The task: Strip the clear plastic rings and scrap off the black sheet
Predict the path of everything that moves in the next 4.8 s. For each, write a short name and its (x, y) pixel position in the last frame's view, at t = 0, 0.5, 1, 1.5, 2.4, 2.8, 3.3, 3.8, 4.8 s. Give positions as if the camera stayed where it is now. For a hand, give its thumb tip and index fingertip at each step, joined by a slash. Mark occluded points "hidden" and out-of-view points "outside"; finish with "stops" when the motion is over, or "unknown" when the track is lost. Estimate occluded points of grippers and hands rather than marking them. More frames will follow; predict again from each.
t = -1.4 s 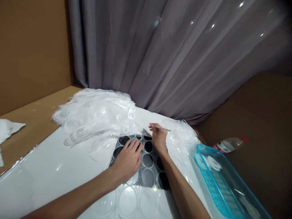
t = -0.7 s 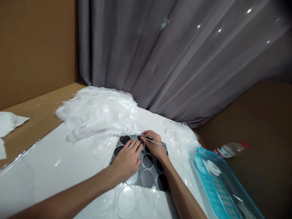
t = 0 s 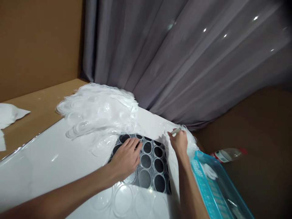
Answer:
white pen-shaped craft knife: (175, 131) (152, 128) (144, 128) (145, 128) (146, 131) (146, 132) (147, 132) (141, 141) (170, 120)
small clear plastic scrap: hidden hidden hidden hidden hidden hidden hidden (129, 134) (159, 105)
left hand: (140, 152)/(143, 143) (133, 152)/(136, 140) stops
right hand: (169, 129)/(171, 132) (140, 132)/(140, 137) (134, 131)/(132, 132) (133, 131)/(132, 132) (133, 132)/(131, 133) (133, 133)/(132, 133) (134, 133)/(132, 133) (132, 136)/(129, 136) (161, 110)/(160, 111)

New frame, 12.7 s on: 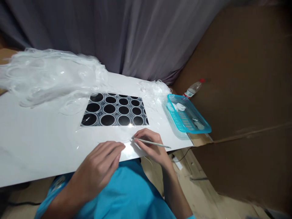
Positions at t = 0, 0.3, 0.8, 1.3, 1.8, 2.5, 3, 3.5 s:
white pen-shaped craft knife: (151, 143) (140, 144) (144, 142) (144, 143) (137, 155) (155, 119) (151, 149) (139, 159)
left hand: (119, 156)/(129, 147) (115, 167)/(127, 153) (120, 159)/(127, 147) (121, 158)/(127, 145) (120, 158)/(127, 146) (120, 157)/(126, 146) (110, 149)/(113, 133) (99, 146)/(106, 137)
right hand: (136, 140)/(136, 140) (124, 141)/(123, 141) (128, 141)/(129, 142) (127, 141)/(126, 143) (124, 147)/(122, 147) (147, 111)/(145, 111) (127, 142)/(125, 144) (112, 160)/(112, 165)

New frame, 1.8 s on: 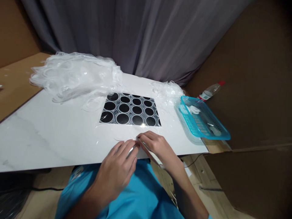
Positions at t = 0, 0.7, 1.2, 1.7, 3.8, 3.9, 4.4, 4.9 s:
white pen-shaped craft knife: (152, 155) (170, 121) (169, 150) (158, 159) (146, 142) (145, 141) stops
clear plastic ring: hidden hidden hidden (120, 151) (81, 164) (45, 185) (102, 182) (107, 181)
left hand: (135, 156)/(141, 145) (135, 155)/(141, 145) (127, 146)/(130, 131) (118, 143)/(123, 135) (84, 147)/(81, 147) (62, 147)/(71, 141) (115, 156)/(125, 144) (118, 155)/(125, 144)
right hand: (139, 146)/(137, 146) (162, 112)/(159, 112) (145, 141)/(143, 143) (132, 157)/(132, 162) (128, 140)/(128, 142) (128, 139)/(128, 141) stops

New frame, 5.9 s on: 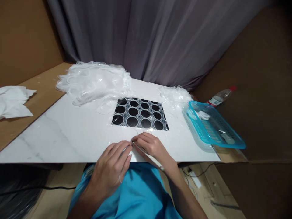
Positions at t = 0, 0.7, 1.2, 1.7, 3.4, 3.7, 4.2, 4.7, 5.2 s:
white pen-shaped craft knife: (149, 156) (172, 124) (158, 161) (152, 164) (137, 142) (142, 134) (134, 139) (142, 135) (142, 141)
clear plastic ring: (120, 177) (121, 177) (114, 172) (99, 167) hidden (73, 171) (88, 155) (96, 150) (99, 152)
clear plastic ring: hidden hidden hidden (105, 148) hidden (81, 174) (94, 158) (98, 154) (101, 157)
left hand: (128, 155)/(134, 147) (129, 154)/(134, 145) (124, 150)/(126, 137) (105, 139)/(109, 136) unknown
right hand: (135, 146)/(131, 147) (167, 112)/(165, 111) (132, 160)/(135, 163) (127, 178)/(130, 177) (124, 139)/(122, 142) (130, 132)/(127, 135) (125, 136)/(122, 139) (123, 129)/(122, 130) (122, 135)/(122, 137)

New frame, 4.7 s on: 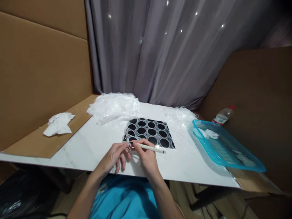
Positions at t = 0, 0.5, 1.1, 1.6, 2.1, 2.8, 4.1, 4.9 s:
white pen-shaped craft knife: (149, 148) (149, 154) (148, 155) (149, 155) (146, 157) (144, 161) (148, 157) (146, 158)
clear plastic ring: (113, 160) (116, 162) (118, 163) (118, 163) (119, 164) (121, 165) stops
clear plastic ring: (115, 163) (116, 166) (119, 166) (119, 167) (119, 168) (122, 169) stops
left hand: (129, 142)/(130, 150) (130, 144)/(129, 148) (131, 147)/(132, 145) (131, 147)/(131, 143) (132, 148)/(132, 144) (131, 148)/(131, 142) (133, 148)/(131, 148) (134, 149)/(132, 152)
right hand: (134, 142)/(133, 144) (133, 147)/(133, 150) (134, 147)/(132, 150) (133, 148)/(132, 150) (132, 148)/(131, 151) (131, 150)/(129, 152) (134, 147)/(133, 150) (133, 148)/(131, 151)

